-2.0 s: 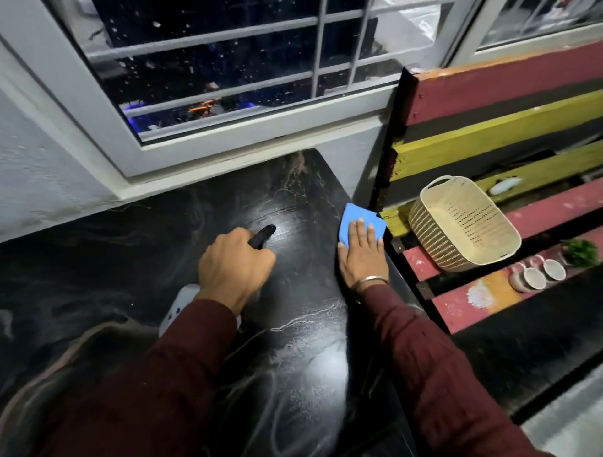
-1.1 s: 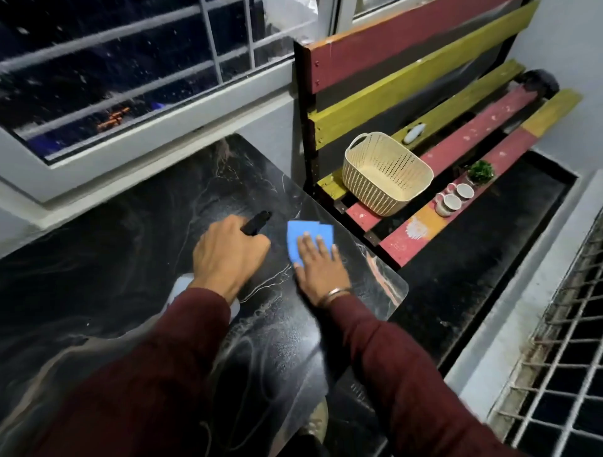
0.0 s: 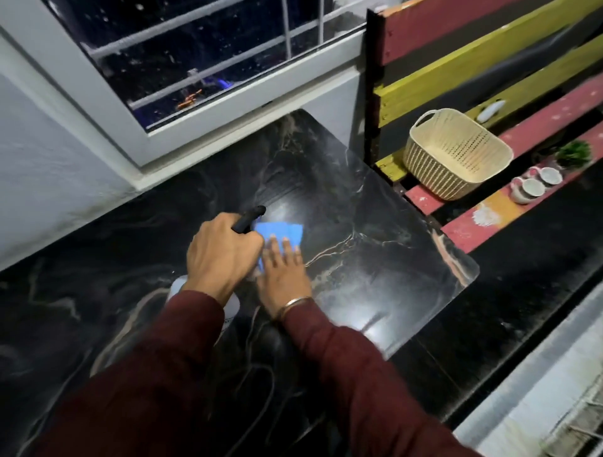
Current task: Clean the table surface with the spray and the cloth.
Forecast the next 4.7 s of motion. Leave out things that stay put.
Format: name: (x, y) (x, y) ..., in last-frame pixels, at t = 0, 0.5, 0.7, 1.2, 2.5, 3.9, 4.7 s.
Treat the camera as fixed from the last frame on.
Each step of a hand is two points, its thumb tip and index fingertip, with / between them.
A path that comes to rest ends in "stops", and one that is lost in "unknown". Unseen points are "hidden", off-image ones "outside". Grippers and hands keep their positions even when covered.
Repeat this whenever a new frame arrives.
white spray bottle with black nozzle: (246, 221) (202, 267) (213, 286) (281, 269) (125, 301) (27, 372) outside
folded blue cloth: (278, 241) (377, 262) (311, 314) (406, 254) (240, 325) (130, 329) (56, 283)
left hand: (249, 234)/(249, 244) (203, 283)/(208, 285) (212, 302)/(216, 306) (279, 284)/(281, 287) (130, 317)/(125, 330) (34, 377)/(44, 375) outside
right hand: (258, 273)/(267, 244) (359, 287)/(371, 262) (293, 353)/(303, 318) (391, 277)/(399, 251) (216, 374)/(236, 340) (160, 348)/(141, 331) (60, 314)/(60, 285)

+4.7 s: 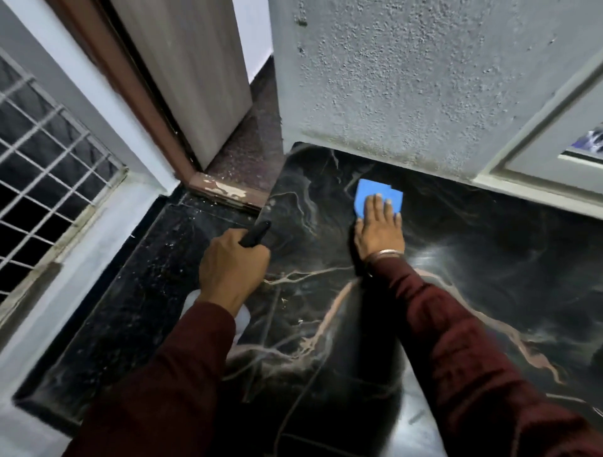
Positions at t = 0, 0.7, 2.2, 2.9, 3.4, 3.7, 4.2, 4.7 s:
white spray bottle with black nozzle: (253, 236) (203, 247) (164, 392) (125, 433) (171, 395) (188, 371) (248, 347) (313, 330)
folded blue cloth: (378, 200) (305, 213) (226, 353) (218, 443) (257, 360) (381, 244) (368, 288) (350, 369)
left hand: (255, 249)/(256, 258) (207, 261)/(206, 270) (182, 397)/(182, 420) (145, 446)/(152, 448) (186, 398)/(189, 418) (203, 388)/(207, 391) (259, 360)/(264, 367) (323, 351)/(319, 359)
right hand: (361, 222)/(374, 201) (290, 238)/(296, 216) (234, 403)/(223, 365) outside (280, 399)/(257, 367) (372, 273)/(378, 249) (384, 326)/(371, 295) (377, 416)/(354, 377)

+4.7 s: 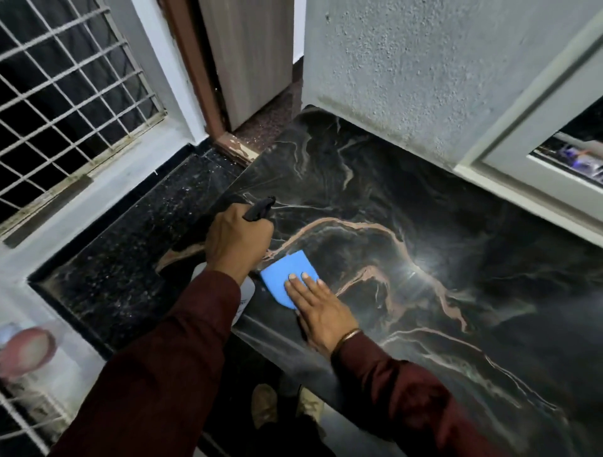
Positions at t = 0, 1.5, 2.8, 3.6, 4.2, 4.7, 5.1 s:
white spray bottle with black nozzle: (257, 210) (222, 274) (258, 295) (229, 294) (297, 293) (320, 291) (343, 294)
folded blue cloth: (289, 276) (344, 242) (403, 277) (254, 323) (340, 342) (330, 343) (482, 326)
left hand: (260, 225)/(257, 234) (231, 279)/(234, 272) (265, 303)/(265, 315) (238, 309)/(242, 293) (299, 305)/(302, 320) (325, 308)/(319, 308) (345, 307)/(347, 317)
right hand: (300, 313)/(291, 284) (349, 271)/(346, 250) (403, 302)/(398, 277) (262, 364)/(247, 338) (349, 387)/(334, 354) (341, 390)/(325, 358) (469, 358)/(468, 332)

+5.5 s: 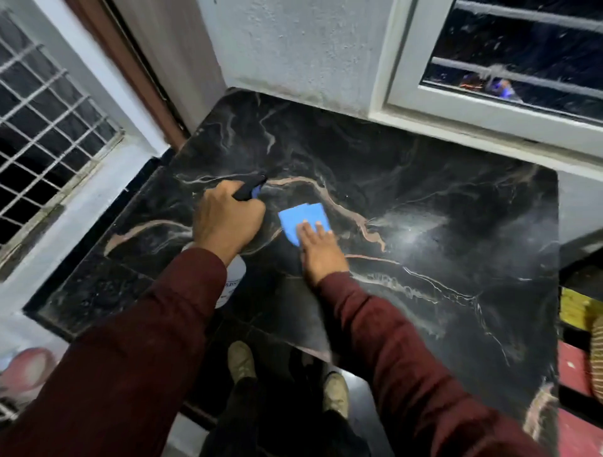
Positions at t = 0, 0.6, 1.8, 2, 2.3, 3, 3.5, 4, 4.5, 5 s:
white spray bottle with black nozzle: (247, 190) (230, 150) (362, 141) (359, 148) (348, 170) (370, 215) (373, 224) (392, 243) (471, 259) (522, 227)
folded blue cloth: (304, 222) (255, 196) (460, 243) (334, 232) (431, 279) (407, 352) (299, 329) (290, 311) (508, 388) (484, 306)
left hand: (252, 198)/(246, 209) (230, 160)/(227, 166) (359, 151)/(352, 157) (359, 155)/(352, 161) (342, 178)/(337, 182) (359, 223)/(350, 227) (361, 234)/(351, 232) (383, 250)/(369, 253) (456, 266)/(444, 265) (510, 236)/(496, 235)
right hand: (306, 247)/(304, 224) (236, 222)/(237, 203) (432, 246)/(448, 242) (313, 246)/(322, 233) (411, 284)/(423, 278) (379, 351)/(397, 346) (284, 355)/(289, 336) (262, 315)/(273, 307) (479, 382)/(494, 377) (451, 313)/(473, 296)

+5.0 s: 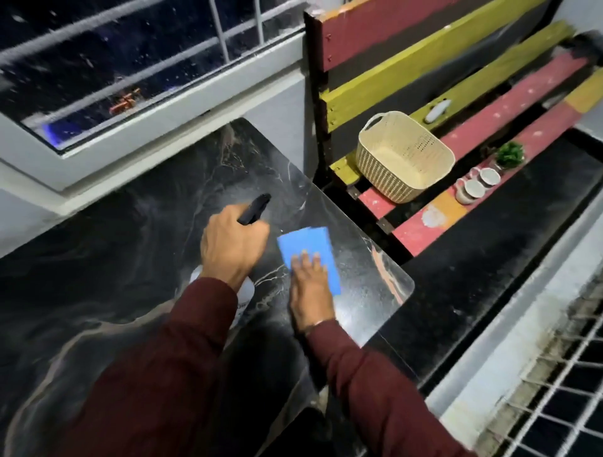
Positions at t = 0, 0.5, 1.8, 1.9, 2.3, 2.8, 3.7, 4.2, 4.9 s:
white spray bottle with black nozzle: (252, 211) (190, 219) (121, 220) (128, 213) (127, 196) (132, 196) (182, 206) (155, 162) (56, 224)
folded blue cloth: (308, 256) (309, 225) (214, 214) (250, 187) (188, 212) (263, 164) (382, 284) (283, 182) (140, 240)
left hand: (253, 224)/(245, 234) (195, 230)/(189, 241) (130, 223)/(134, 229) (135, 216)/(141, 224) (138, 201)/(140, 214) (142, 199)/(143, 215) (186, 217)/(185, 229) (160, 173)/(157, 184) (71, 222)/(77, 232)
right hand: (299, 285)/(297, 258) (303, 242)/(299, 223) (217, 236)/(208, 219) (249, 205)/(242, 187) (190, 243)/(178, 229) (254, 179)/(258, 159) (356, 293)/(374, 273) (267, 199)/(275, 178) (131, 274)/(129, 259)

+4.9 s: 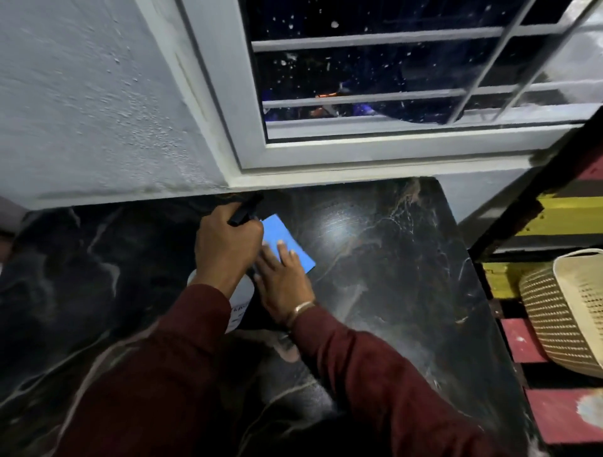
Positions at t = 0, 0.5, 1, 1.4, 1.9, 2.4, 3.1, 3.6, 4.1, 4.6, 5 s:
white spray bottle with black nozzle: (243, 213) (166, 254) (123, 288) (128, 273) (139, 235) (79, 272) (60, 351) (52, 396) outside outside outside
folded blue cloth: (281, 245) (339, 242) (363, 310) (222, 324) (309, 210) (178, 278) (248, 365) (357, 400) outside outside outside
left hand: (254, 217)/(254, 229) (179, 256)/(176, 273) (130, 294)/(122, 313) (132, 278)/(129, 295) (146, 239)/(135, 258) (90, 278)/(78, 298) (76, 351)/(59, 384) (70, 396)/(58, 430) outside outside outside
right hand: (259, 275)/(261, 256) (311, 260)/(325, 240) (348, 341)/(356, 312) (201, 365)/(205, 331) (291, 231)/(303, 210) (155, 321)/(163, 288) (219, 404)/(237, 365) (340, 453)/(348, 409) outside outside outside

